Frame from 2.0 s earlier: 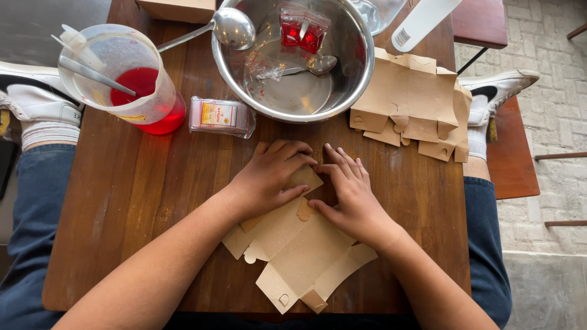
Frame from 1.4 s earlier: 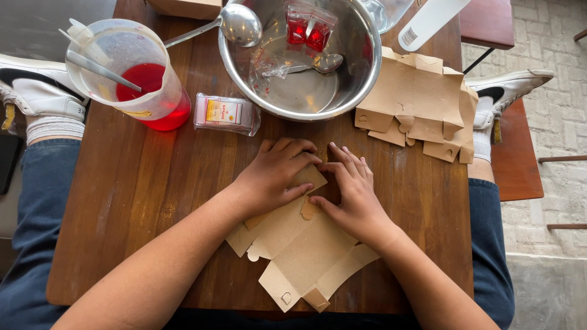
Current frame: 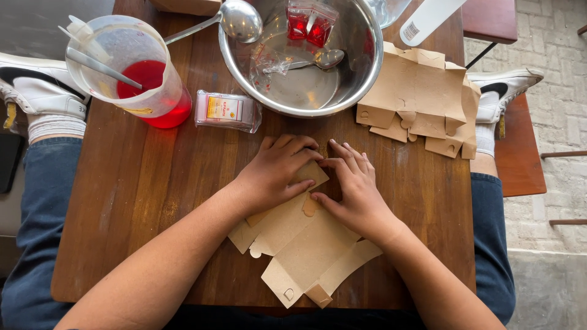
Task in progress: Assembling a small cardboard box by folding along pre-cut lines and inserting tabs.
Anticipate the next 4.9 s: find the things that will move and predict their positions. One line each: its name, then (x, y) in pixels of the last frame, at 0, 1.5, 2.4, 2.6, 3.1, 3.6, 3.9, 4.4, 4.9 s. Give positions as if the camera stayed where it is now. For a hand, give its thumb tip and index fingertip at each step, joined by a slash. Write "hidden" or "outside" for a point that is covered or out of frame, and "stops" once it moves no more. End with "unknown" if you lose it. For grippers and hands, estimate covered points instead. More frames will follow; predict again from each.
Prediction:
left hand: (311, 184)/(316, 162) (311, 184)/(317, 160) (311, 184)/(317, 163) (311, 184)/(317, 162) (312, 197)/(319, 165) (308, 194)/(319, 165) (305, 193)/(319, 166) (307, 183)/(319, 164) (306, 186)/(318, 163)
right hand: (312, 196)/(321, 168) (323, 209)/(327, 175) (311, 194)/(324, 169) (311, 194)/(324, 168) (318, 204)/(330, 172) (321, 205)/(332, 173) (313, 196)/(328, 170) (310, 194)/(326, 169) (321, 206)/(328, 172)

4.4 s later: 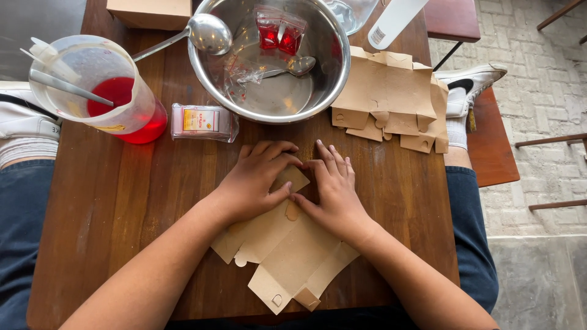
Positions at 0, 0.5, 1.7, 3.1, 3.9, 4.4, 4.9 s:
left hand: (286, 187)/(296, 168) (286, 190)/(295, 167) (285, 189)/(295, 163) (286, 189)/(295, 163) (285, 190)/(295, 162) (294, 200)/(296, 164) (288, 198)/(296, 165)
right hand: (290, 197)/(305, 172) (302, 209)/(306, 175) (301, 212)/(302, 174) (301, 211)/(301, 173) (290, 197)/(297, 171) (296, 206)/(299, 175) (305, 212)/(304, 180)

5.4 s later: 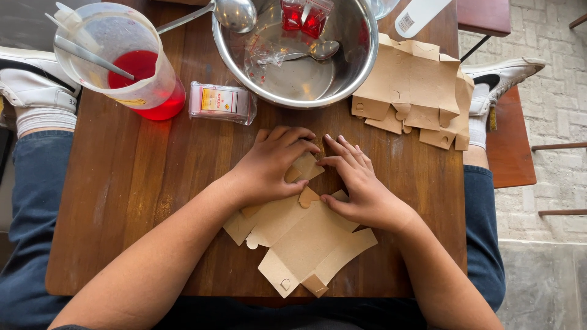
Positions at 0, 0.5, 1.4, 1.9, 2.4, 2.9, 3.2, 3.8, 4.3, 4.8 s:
left hand: (302, 184)/(314, 154) (302, 185)/(314, 154) (302, 185)/(314, 154) (302, 184)/(313, 153) (310, 172)/(313, 152) (305, 171)/(313, 153) stops
right hand: (322, 200)/(321, 168) (321, 200)/(321, 167) (317, 199)/(319, 165) (312, 194)/(317, 162) (306, 187)/(317, 160) (310, 196)/(319, 161) (316, 201)/(320, 164) (308, 191)/(318, 161) (308, 192)/(312, 177) (329, 212)/(311, 201)

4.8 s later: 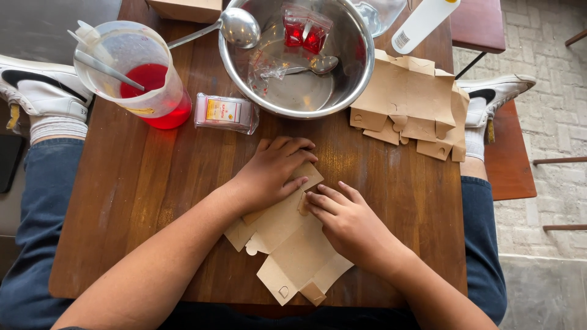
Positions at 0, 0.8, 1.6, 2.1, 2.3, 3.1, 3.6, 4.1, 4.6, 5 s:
right hand: (327, 218)/(309, 207) (334, 239)/(313, 200) (329, 238)/(311, 195) (332, 242)/(315, 198) (325, 238)/(310, 194) (338, 240)/(316, 201) (344, 243)/(322, 204) (328, 237)/(311, 194) (331, 234)/(309, 193) (339, 237)/(317, 202)

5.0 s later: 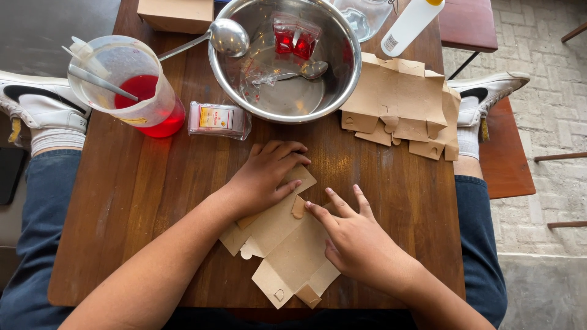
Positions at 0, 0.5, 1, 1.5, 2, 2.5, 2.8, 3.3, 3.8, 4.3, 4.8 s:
left hand: (299, 184)/(307, 166) (299, 185)/(307, 165) (299, 184)/(307, 165) (299, 184)/(307, 166) (300, 184)/(308, 166) (299, 184)/(307, 166) (299, 184)/(307, 166) (298, 184)/(306, 168) (300, 185)/(297, 150) (292, 196)/(279, 157) (275, 200)/(270, 168)
right hand: (333, 239)/(310, 206) (333, 243)/(310, 205) (317, 237)/(301, 197) (318, 239)/(303, 201) (313, 245)/(305, 202) (312, 242)/(307, 201) (310, 252)/(311, 205) (295, 246)/(298, 193) (306, 256)/(311, 210) (298, 254)/(310, 210) (319, 249)/(333, 218)

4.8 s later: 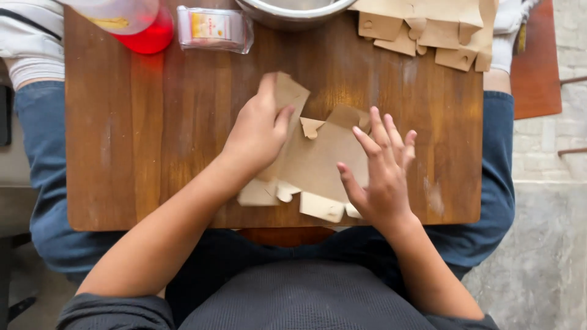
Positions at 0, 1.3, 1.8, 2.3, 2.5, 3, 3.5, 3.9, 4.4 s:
flat brown cardboard box blank: (305, 154) (305, 137) (303, 136) (302, 136) (302, 136) (304, 134) (304, 128) stops
left hand: (289, 113)/(280, 76) (310, 196)/(287, 149) (326, 214)/(301, 158) (329, 188)/(324, 150) (324, 180)/(326, 146) (327, 183)/(326, 139) (327, 181)/(330, 139) (331, 183)/(332, 138) (325, 187)/(332, 148)
right hand: (338, 162)/(354, 129) (336, 191)/(334, 160) (329, 164)/(328, 158) (331, 162)/(329, 142) (329, 168)/(333, 141) (333, 169)/(339, 144) (336, 167)/(339, 140) (337, 159)/(338, 129) (338, 163)/(339, 130)

